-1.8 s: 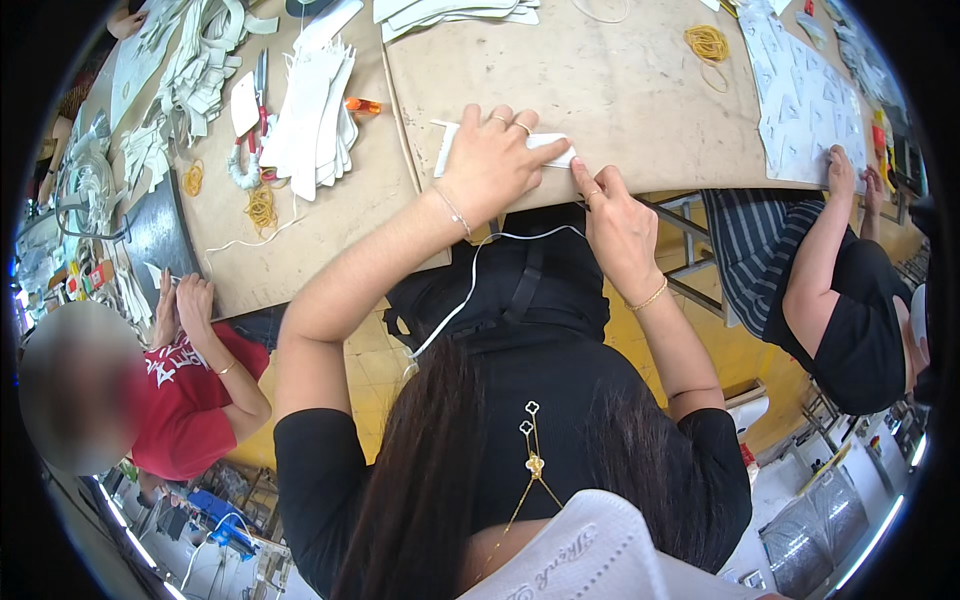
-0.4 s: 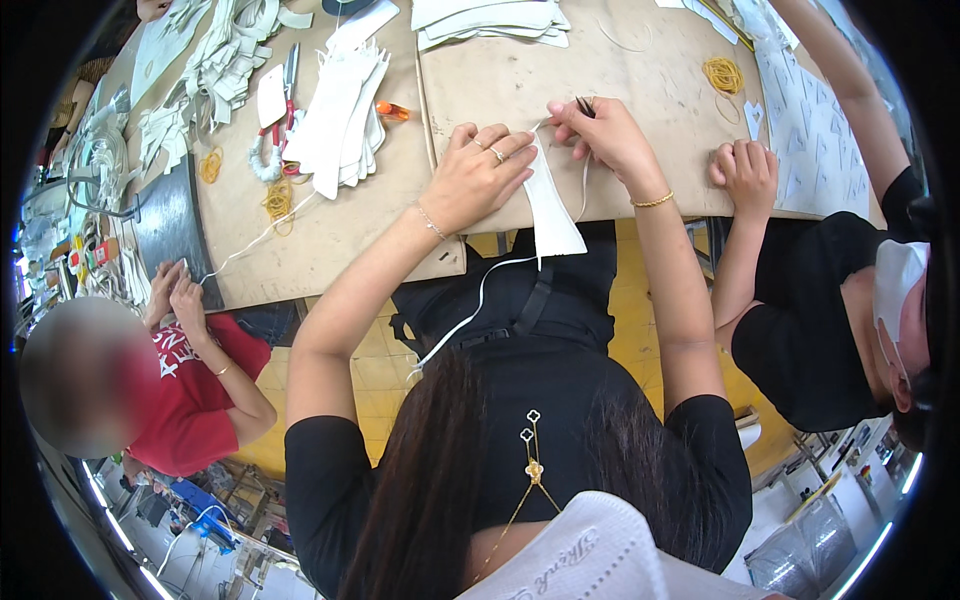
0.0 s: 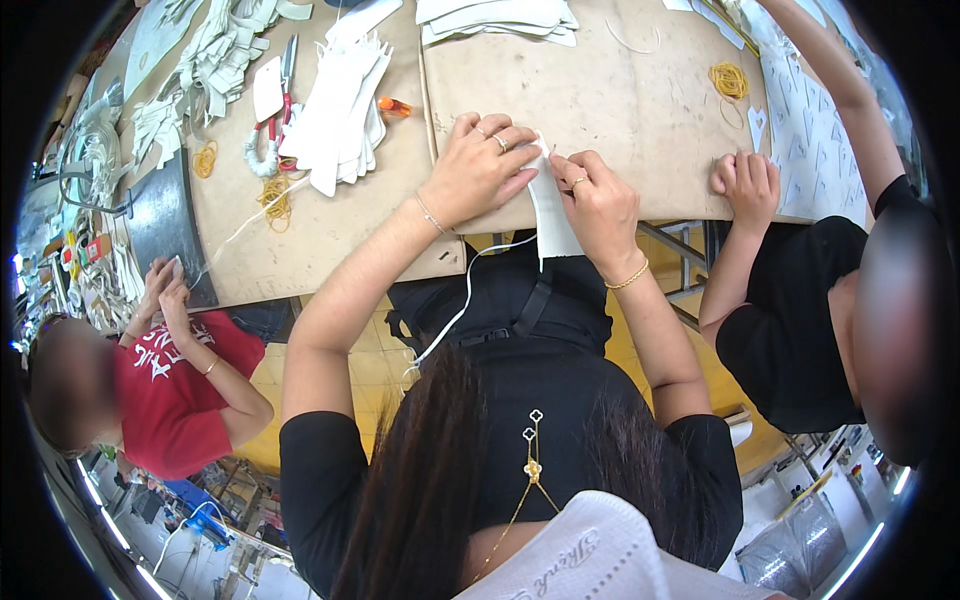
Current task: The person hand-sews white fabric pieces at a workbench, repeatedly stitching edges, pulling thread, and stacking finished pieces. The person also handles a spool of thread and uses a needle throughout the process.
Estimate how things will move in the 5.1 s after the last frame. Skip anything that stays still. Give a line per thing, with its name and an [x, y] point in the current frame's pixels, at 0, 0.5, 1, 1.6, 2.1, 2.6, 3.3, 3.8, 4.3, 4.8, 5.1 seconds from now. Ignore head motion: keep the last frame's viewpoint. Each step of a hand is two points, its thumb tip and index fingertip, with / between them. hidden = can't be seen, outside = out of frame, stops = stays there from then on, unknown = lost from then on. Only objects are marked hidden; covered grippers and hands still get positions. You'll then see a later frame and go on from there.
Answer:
white fabric piece: [550, 202] [553, 203] [554, 203] [549, 205] [546, 205] [543, 203] [516, 170] stops
long thin white tape: [473, 262] [489, 268] [479, 265] [478, 268] [476, 260] [481, 264] [471, 269] [491, 277] [502, 283] stops
left hand: [530, 173]/[535, 150] [529, 173]/[534, 151] [532, 173]/[532, 154] [533, 172]/[533, 151] [528, 173]/[543, 144] [520, 179]/[546, 153] [493, 165]/[512, 134] [503, 185]/[526, 155] [515, 194]/[533, 169] [511, 200]/[539, 176] [518, 211]/[554, 188]
right hand: [560, 176]/[553, 160] [560, 162]/[568, 157] [570, 153]/[566, 141] [563, 189]/[553, 164] [555, 188]/[553, 165] [555, 180]/[547, 167] [558, 195]/[539, 177] [568, 197]/[542, 175] [586, 221]/[568, 203] [593, 228]/[573, 204] [593, 230]/[571, 205]

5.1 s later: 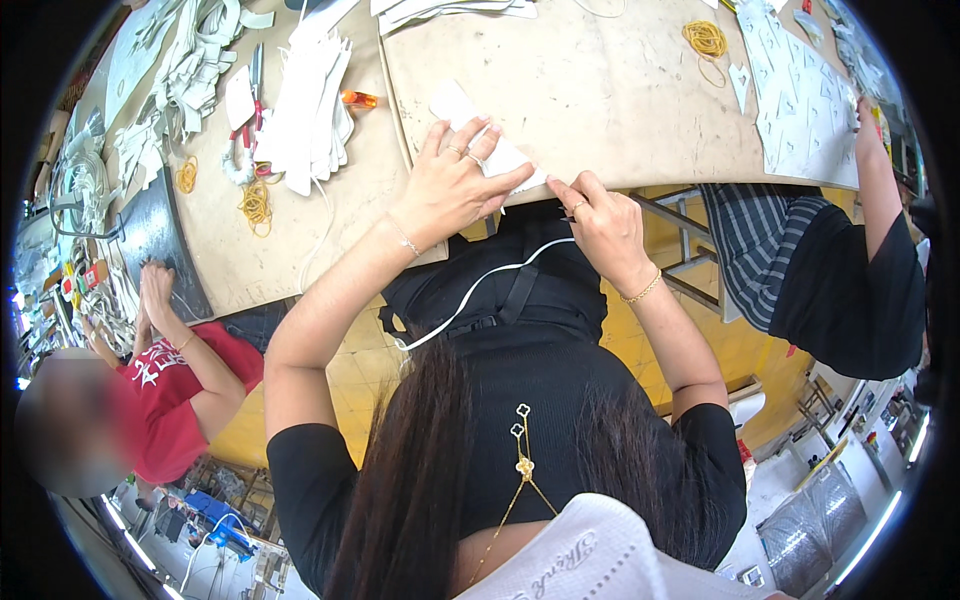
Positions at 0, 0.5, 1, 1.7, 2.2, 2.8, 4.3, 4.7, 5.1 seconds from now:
white fabric piece: [490, 144] [489, 153] [475, 199] [468, 202] [423, 152] [303, 121] hidden hidden hidden
stack of white fabric pieces with taped edges: [307, 111] [307, 111] [307, 111] [307, 111] [307, 111] [307, 111] [321, 115] [326, 112] [282, 188]
purple-handled thread snips: [571, 214] [614, 189] [564, 209] [552, 182] [632, 128] [665, 89] [680, 109] [681, 95] [684, 102]
long thin white tape: [492, 271] [477, 244] [475, 255] [470, 258] [511, 236] [543, 227] [539, 215] stops
left hand: [497, 191]/[531, 164] [507, 171]/[507, 149] [480, 196]/[469, 185] [473, 202]/[462, 188] [416, 146]/[408, 143] [299, 132]/[286, 138] [339, 81]/[292, 75] [355, 75]/[334, 71] [307, 171]/[290, 130]
right hand: [577, 204]/[551, 179] [591, 194]/[607, 167] [551, 209]/[551, 167] [543, 184]/[539, 145] [613, 129]/[616, 98] [647, 86]/[656, 61] [667, 105]/[675, 81] [664, 91]/[672, 70] [660, 92]/[677, 71]

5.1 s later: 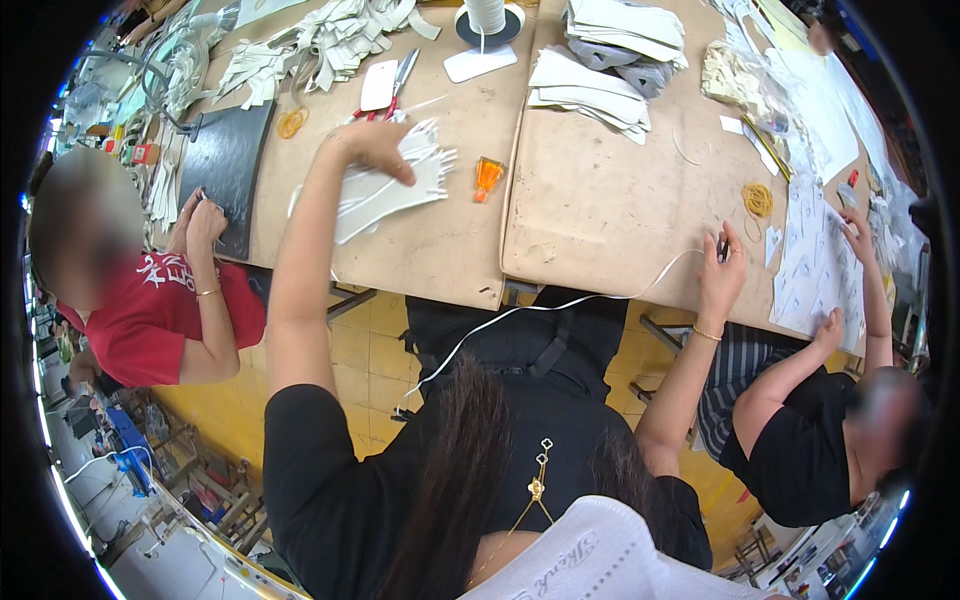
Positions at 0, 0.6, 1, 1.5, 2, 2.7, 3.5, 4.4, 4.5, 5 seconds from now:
stack of white fabric pieces with taped edges: [387, 183] [369, 263] [429, 278] [412, 273] [441, 247] [457, 258] [468, 267] [482, 244] [485, 242] [484, 230]
purple-handled thread snips: [723, 247] hidden hidden hidden [504, 235] [513, 237] [576, 221] [557, 212] [581, 201] [576, 218]
small orange plastic tool: [486, 178] [483, 180] [462, 178] [432, 64] stops
left hand: [406, 181]/[403, 137] [333, 229]/[384, 207] [391, 245]/[424, 231] [399, 243]/[426, 229] [431, 233]/[463, 225] [425, 221]/[487, 221] [453, 240]/[493, 229] [477, 226]/[506, 221] [484, 224]/[506, 220] [497, 225]/[507, 207]
right hand: [708, 234]/[726, 220] [499, 196]/[487, 189] [474, 175]/[472, 168] [410, 55]/[441, 63] [463, 231]/[481, 225] [474, 237]/[489, 221] [542, 194]/[552, 188] [577, 152]/[569, 161] [603, 144]/[593, 150] [527, 200]/[537, 193]

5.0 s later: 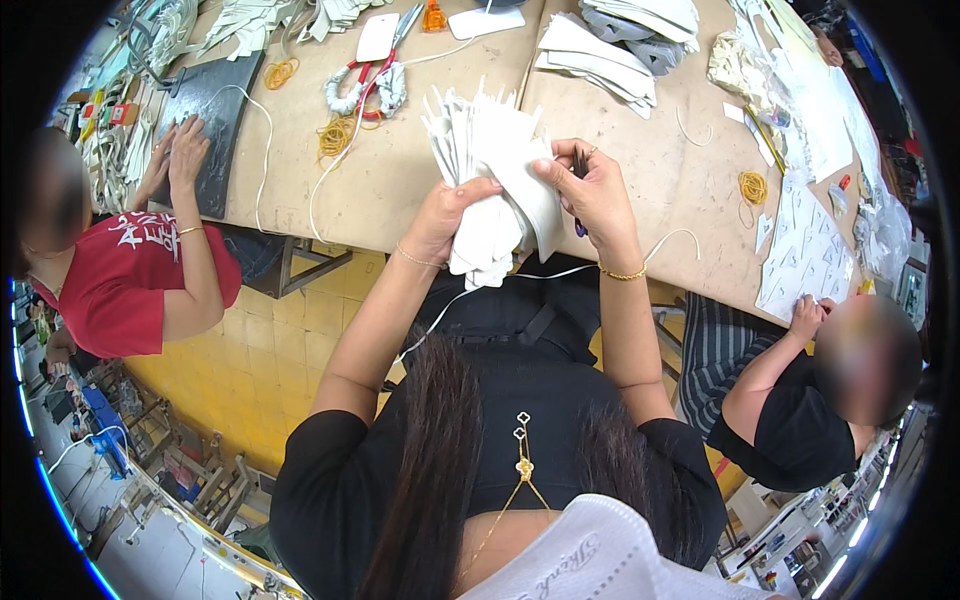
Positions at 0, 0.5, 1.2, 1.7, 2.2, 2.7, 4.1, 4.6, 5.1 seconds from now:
stack of white fabric pieces with taped edges: [486, 186] [491, 183] [590, 158] [603, 178] [596, 184] [596, 180] [578, 168] [590, 163] [595, 176]
purple-handled thread snips: [579, 183] [578, 188] [670, 205] [647, 223] [704, 208] hidden hidden [682, 214] [706, 218]
left hand: [496, 184]/[505, 167] [482, 162]/[506, 159] [576, 183]/[590, 141] [571, 189]/[588, 154] [572, 193]/[584, 153] [589, 198]/[580, 167] [586, 148]/[578, 151] [569, 192]/[586, 135] [583, 202]/[584, 153]
right hand: [531, 160]/[539, 155] [556, 138]/[552, 143] [653, 164]/[665, 146] [660, 182]/[653, 150] [700, 170]/[691, 164] [607, 218]/[623, 181] [613, 201]/[616, 181] [616, 188]/[619, 169] [690, 200]/[698, 195]

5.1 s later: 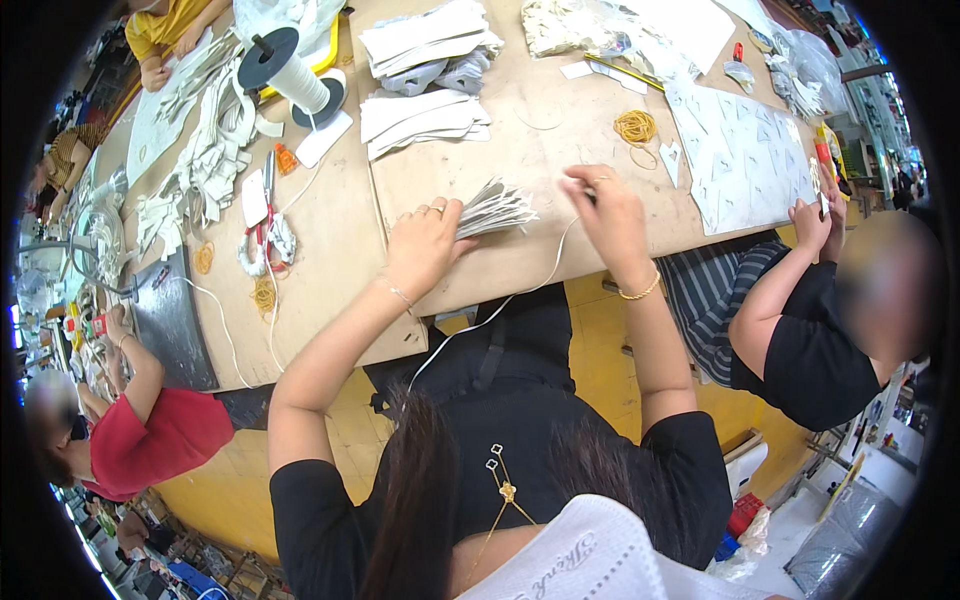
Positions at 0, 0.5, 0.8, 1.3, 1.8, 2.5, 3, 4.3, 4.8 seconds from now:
stack of white fabric pieces with taped edges: [473, 219] [570, 73] [567, 68] [559, 77] stops
purple-handled thread snips: [590, 193] [624, 245] [630, 246] [618, 221] [550, 252] [660, 275] [697, 305] hidden hidden
white fabric piece: hidden hidden hidden hidden hidden [430, 111] [419, 114] [464, 225] [464, 225]
long thin white tape: [495, 315] [524, 292] [521, 294] [490, 320] [481, 323] [521, 341] [563, 374] [589, 273] [509, 302]
left hand: [477, 246]/[455, 203] [574, 96]/[557, 70] [560, 86]/[553, 50] [585, 226]/[578, 216] [533, 196]/[539, 189] [452, 119]/[434, 100] [425, 120]/[418, 119] [489, 384]/[500, 352] [326, 404]/[332, 406]
right hand: [564, 188]/[571, 177] [612, 232]/[612, 231] [614, 236]/[621, 230] [600, 218]/[609, 221] [532, 216]/[528, 199] [669, 253]/[668, 244] [756, 320]/[751, 304] unknown

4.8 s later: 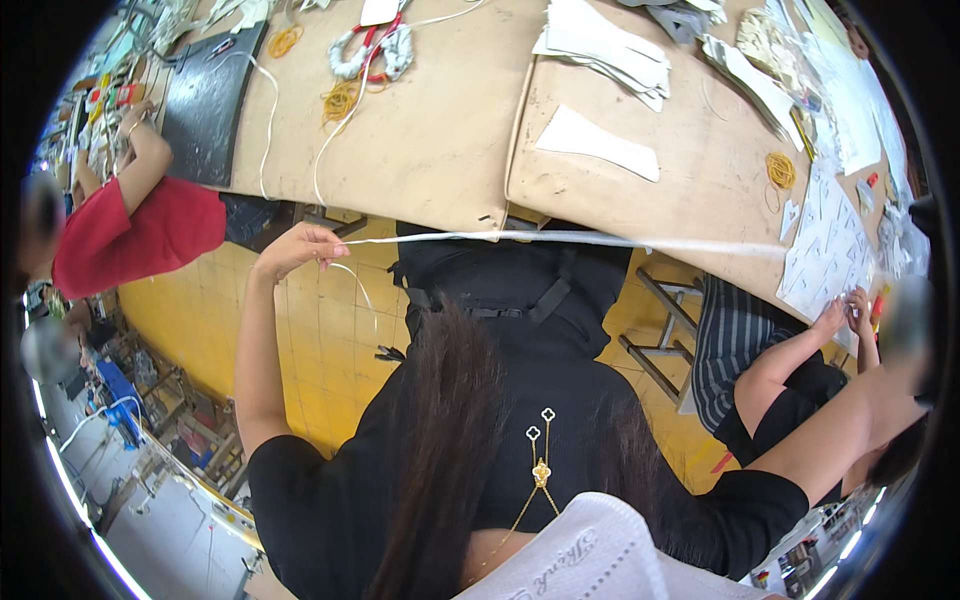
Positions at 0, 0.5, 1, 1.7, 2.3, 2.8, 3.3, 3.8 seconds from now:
purple-handled thread snips: hidden hidden hidden hidden [602, 144] [627, 173] [622, 168] [673, 198]
white fabric piece: [597, 144] [597, 144] [598, 146] [568, 160] [569, 161] [575, 165] [574, 163] [586, 171]
long thin white tape: [570, 237] [636, 233] [600, 288] [588, 258] [592, 259] [595, 260] [599, 262] [603, 265]
left hand: [344, 248]/[347, 253] [417, 269]/[405, 267] [575, 180]/[577, 139] [543, 172]/[554, 148] [542, 171]/[553, 146] [542, 172]/[565, 132] [551, 179]/[589, 155] [567, 193]/[592, 160]

